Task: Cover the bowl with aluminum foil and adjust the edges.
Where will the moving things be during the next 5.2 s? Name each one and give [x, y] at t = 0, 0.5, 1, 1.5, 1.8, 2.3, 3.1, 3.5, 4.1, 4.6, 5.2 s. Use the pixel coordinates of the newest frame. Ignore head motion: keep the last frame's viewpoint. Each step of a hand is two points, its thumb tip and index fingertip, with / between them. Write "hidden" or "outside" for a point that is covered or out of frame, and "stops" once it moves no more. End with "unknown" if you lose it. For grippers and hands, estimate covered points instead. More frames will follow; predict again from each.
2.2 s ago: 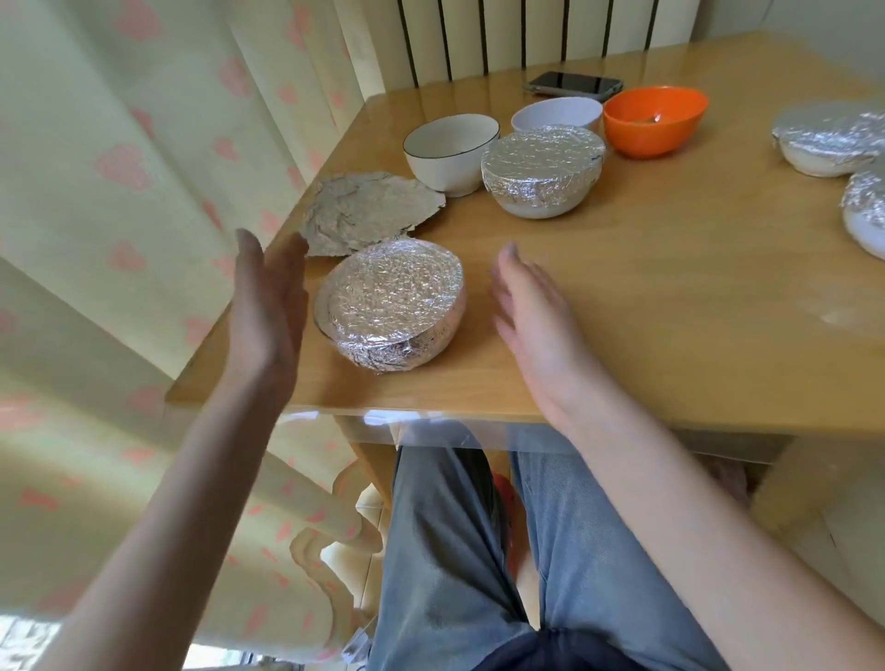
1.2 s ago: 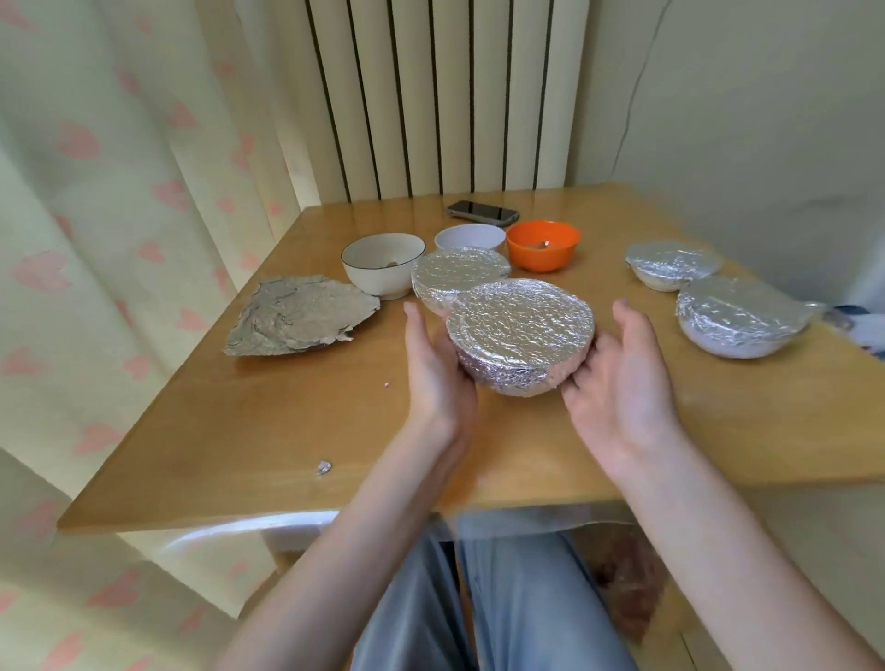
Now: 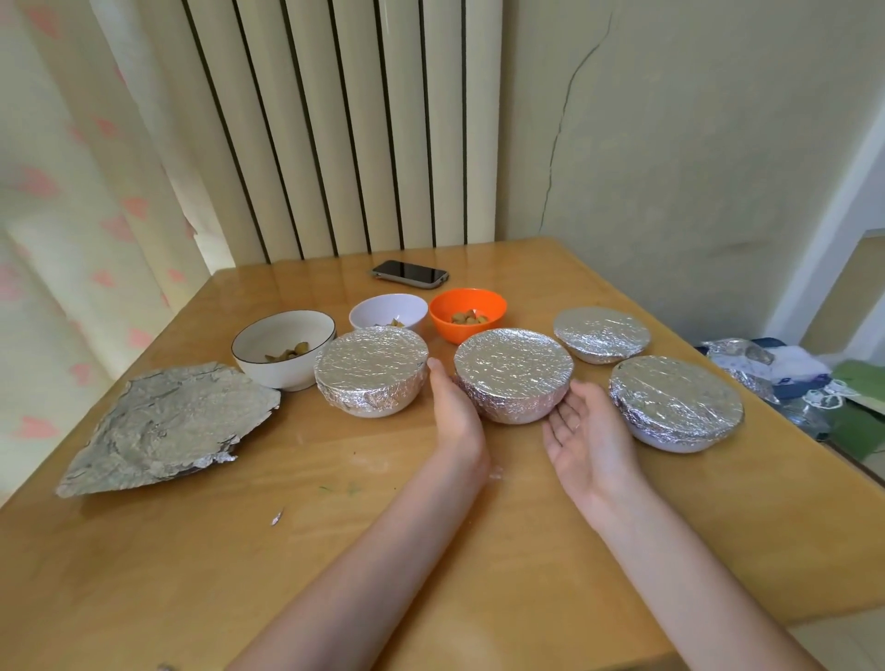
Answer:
crinkled aluminum foil sheet: [184, 422] [184, 422] [192, 440] [202, 472] [255, 432] [265, 429] [210, 423] [326, 483] [362, 528] [363, 528] [374, 520]
orange plastic bowl: [467, 313] [467, 313] [467, 313] [467, 313] [467, 313] [461, 316] [330, 431] [371, 562] hidden hidden hidden
left hand: [438, 356]/[470, 359] [337, 417]/[341, 417] [200, 501]/[197, 503] [158, 528]/[123, 460] [204, 443]/[165, 460] [220, 426]/[191, 454] [158, 439]/[173, 427] [249, 498]/[231, 524] [290, 519]/[273, 482] [267, 528]/[260, 503] [369, 645]/[336, 439]
right hand: [563, 381]/[550, 369] [447, 424]/[449, 418] [246, 477]/[226, 458] [234, 489]/[203, 471] [247, 405]/[246, 391] [451, 328]/[460, 333] [356, 467]/[365, 471] [377, 650]/[380, 564] [408, 481]/[400, 460] [422, 468]/[405, 469] [397, 501]/[388, 453]

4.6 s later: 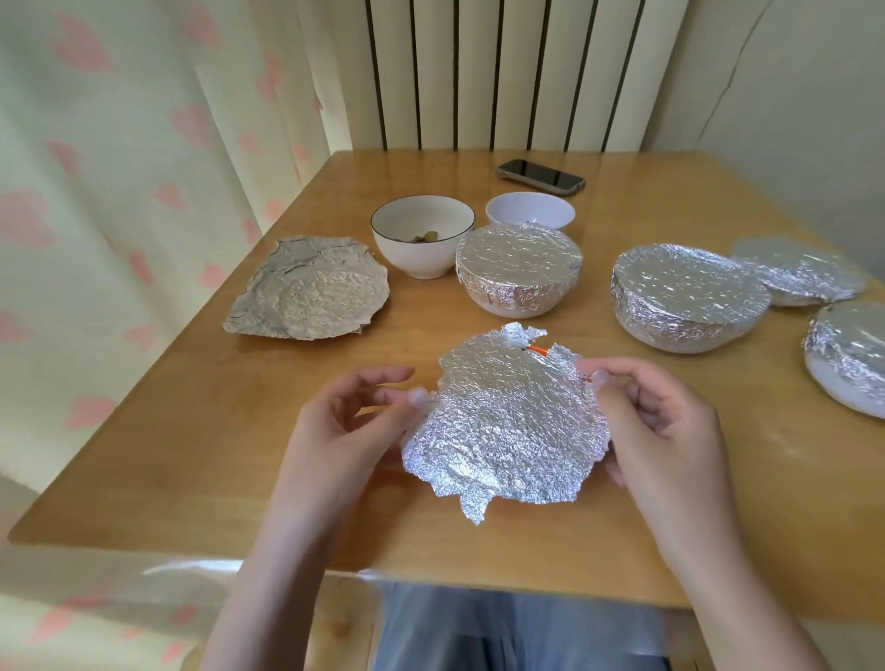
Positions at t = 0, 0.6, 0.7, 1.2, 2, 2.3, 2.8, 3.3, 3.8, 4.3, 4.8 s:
crinkled aluminum foil sheet: [507, 421] [524, 415] [524, 416] [528, 419] [539, 417] [531, 410] [521, 416] [516, 416] [518, 413] [519, 414] [523, 406]
left hand: [438, 395]/[419, 373] [546, 526]/[503, 326] [551, 536]/[505, 330] [579, 518]/[525, 313] [583, 497]/[548, 333] [555, 473]/[506, 300] [543, 501]/[482, 310] [539, 495]/[470, 319] [538, 511]/[483, 338] [544, 461]/[498, 320] [530, 455]/[489, 332]
right hand: [591, 373]/[575, 371] [562, 401]/[557, 350] [561, 402]/[555, 351] [528, 340]/[494, 306] [567, 349]/[556, 339] [572, 348]/[558, 340] [507, 368]/[494, 312] [498, 390]/[485, 330] [529, 338]/[503, 327] [510, 352]/[497, 329] [586, 364]/[561, 337]

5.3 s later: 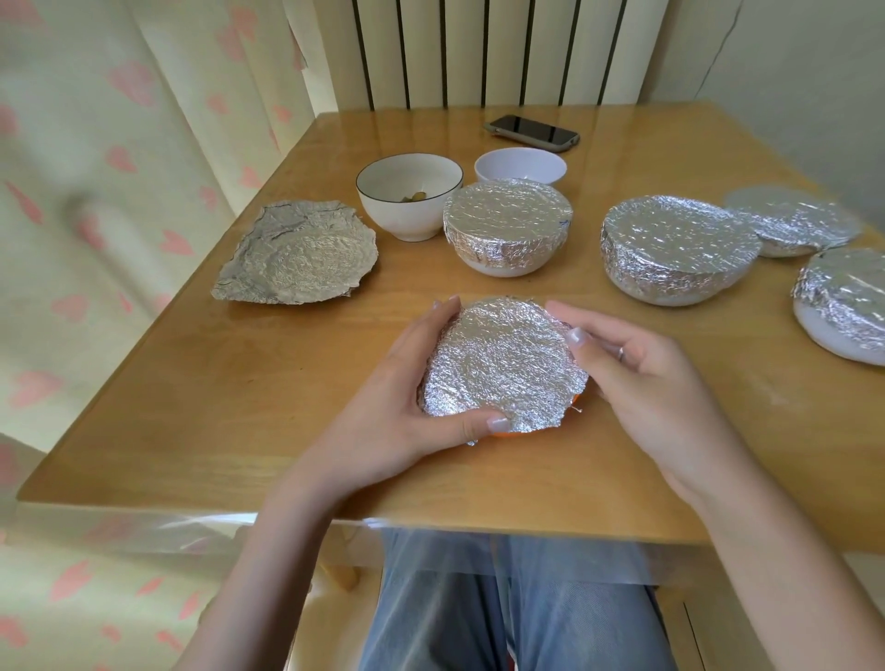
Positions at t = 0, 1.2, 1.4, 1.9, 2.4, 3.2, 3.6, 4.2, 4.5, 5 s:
crinkled aluminum foil sheet: [502, 364] [498, 366] [500, 367] [503, 363] [508, 366] [487, 345] [482, 359] [495, 366] [502, 351] [497, 323]
orange plastic bowl: [507, 415] [506, 416] [507, 417] [510, 420] [516, 423] [515, 389] [492, 410] stops
left hand: [504, 422]/[463, 295] [520, 424]/[464, 303] [512, 413]/[457, 299] [479, 267]/[503, 281] [505, 260]/[514, 275] [543, 414]/[416, 281] [515, 391]/[371, 237] [518, 437]/[526, 291] [532, 403]/[499, 276] [544, 358]/[471, 280]
right hand: [565, 336]/[544, 299] [494, 289]/[501, 317] [493, 285]/[501, 321] [536, 289]/[533, 333] [547, 278]/[532, 337] [495, 269]/[471, 287] [572, 233]/[516, 262] [523, 305]/[511, 277] [515, 282]/[477, 282] [507, 257]/[467, 266]

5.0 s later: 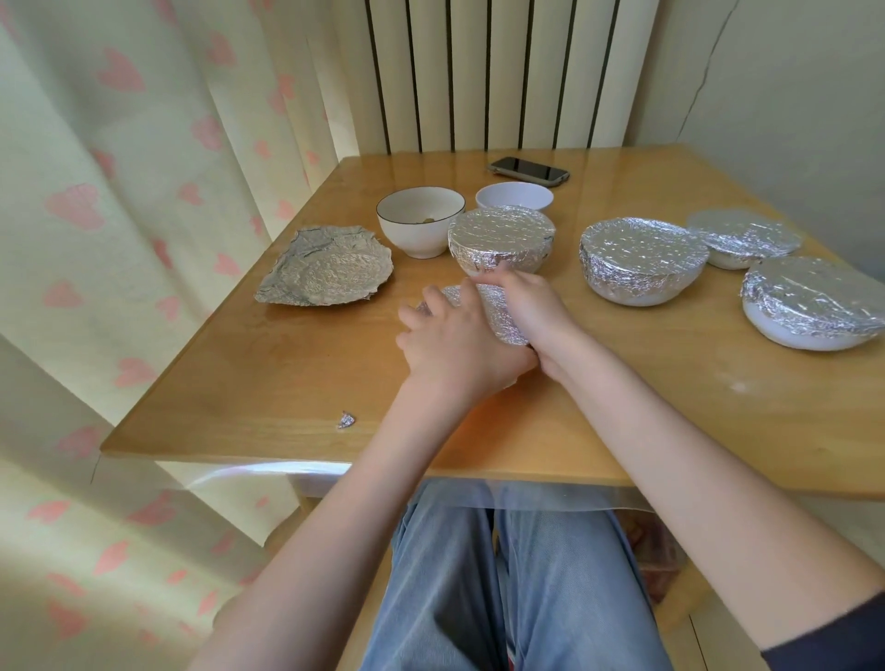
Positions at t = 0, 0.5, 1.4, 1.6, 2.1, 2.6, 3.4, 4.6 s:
crinkled aluminum foil sheet: [488, 311] [496, 336] [476, 330] [475, 332] [483, 334] [475, 332] stops
left hand: [529, 343]/[470, 282] [542, 309]/[447, 216] [414, 267]/[455, 283] [432, 271]/[428, 236] [502, 387]/[509, 282] [478, 282]/[466, 218] [397, 290]/[426, 280] [472, 402]/[481, 260]
right hand: [498, 262]/[466, 272] [551, 244]/[516, 267] [490, 269]/[464, 285] [549, 260]/[524, 260] [506, 308]/[504, 285] [562, 296]/[555, 284] [490, 256]/[455, 282] [471, 394]/[492, 295]

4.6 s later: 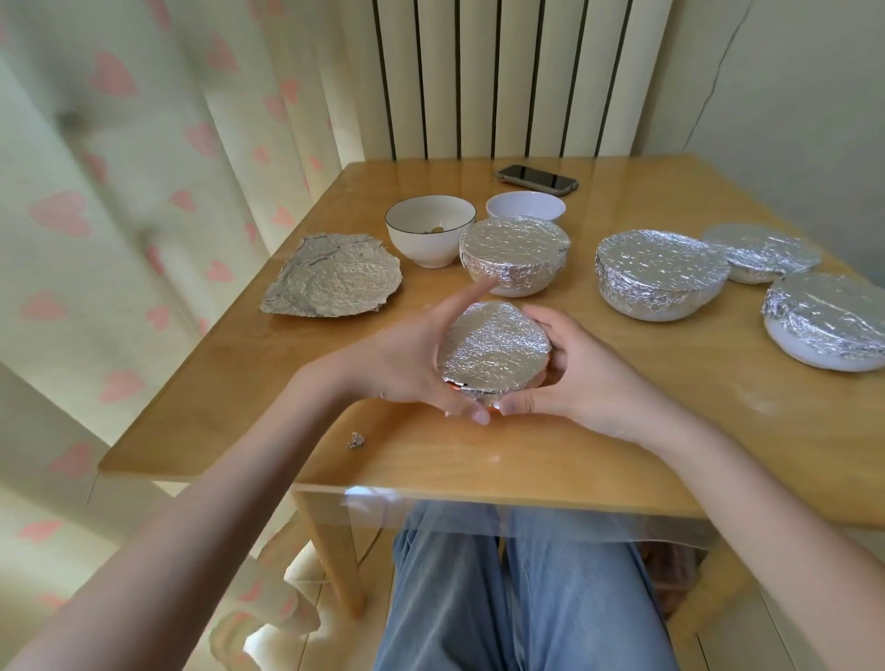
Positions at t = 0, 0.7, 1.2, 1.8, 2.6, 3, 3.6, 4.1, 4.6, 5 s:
crinkled aluminum foil sheet: [492, 347] [489, 332] [496, 326] [503, 339] stops
orange plastic bowl: [492, 382] [483, 374] [489, 364] [488, 361] [488, 366] [488, 365] [476, 369] [480, 370] stops
left hand: [489, 422]/[497, 273] [517, 381]/[463, 238] [538, 401]/[477, 251] [511, 405]/[552, 316] [491, 390]/[547, 321] [489, 393]/[548, 322] [520, 418]/[561, 287] [511, 416]/[550, 344] [513, 416]/[548, 347] [503, 430]/[562, 290]
right hand: [490, 416]/[507, 309] [527, 287]/[525, 272] [533, 257]/[489, 272] [504, 373]/[538, 350] [520, 361]/[541, 346] [525, 350]/[557, 323] [510, 380]/[537, 355] [515, 369]/[533, 358] [526, 358]/[562, 338] [515, 393]/[539, 360]

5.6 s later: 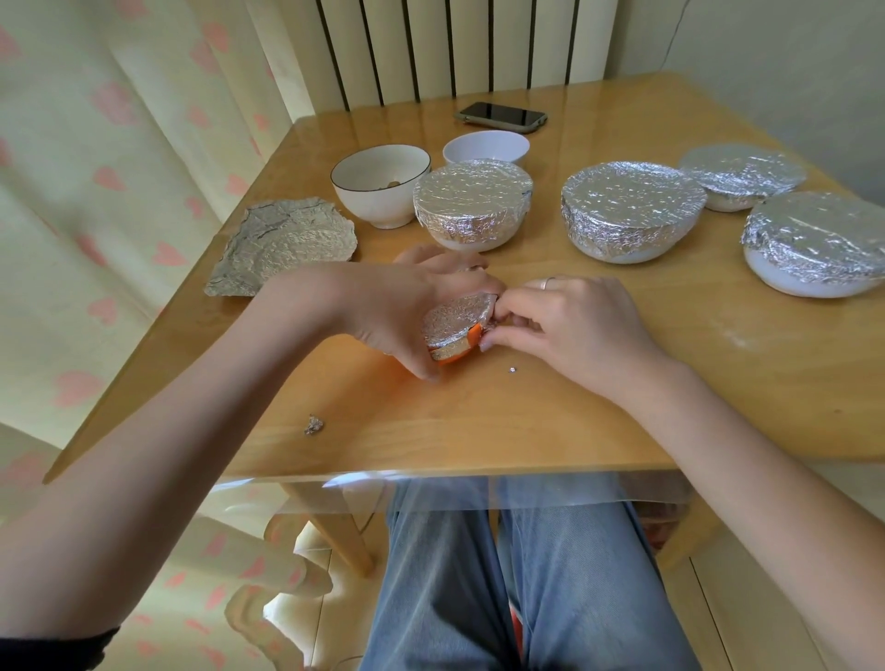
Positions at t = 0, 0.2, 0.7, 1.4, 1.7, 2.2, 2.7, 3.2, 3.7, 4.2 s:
left hand: [437, 385]/[507, 301] [435, 386]/[508, 300] [444, 381]/[507, 300] [458, 370]/[467, 251] [468, 373]/[459, 254] [441, 397]/[484, 255] [446, 391]/[477, 254] stops
right hand: [475, 339]/[503, 328] [476, 333]/[494, 326] [489, 332]/[516, 308] [488, 291]/[480, 257] [506, 304]/[500, 258] [491, 324]/[493, 347] [468, 303]/[469, 354] [471, 338]/[466, 351] [468, 335]/[489, 336] [466, 337]/[460, 326]

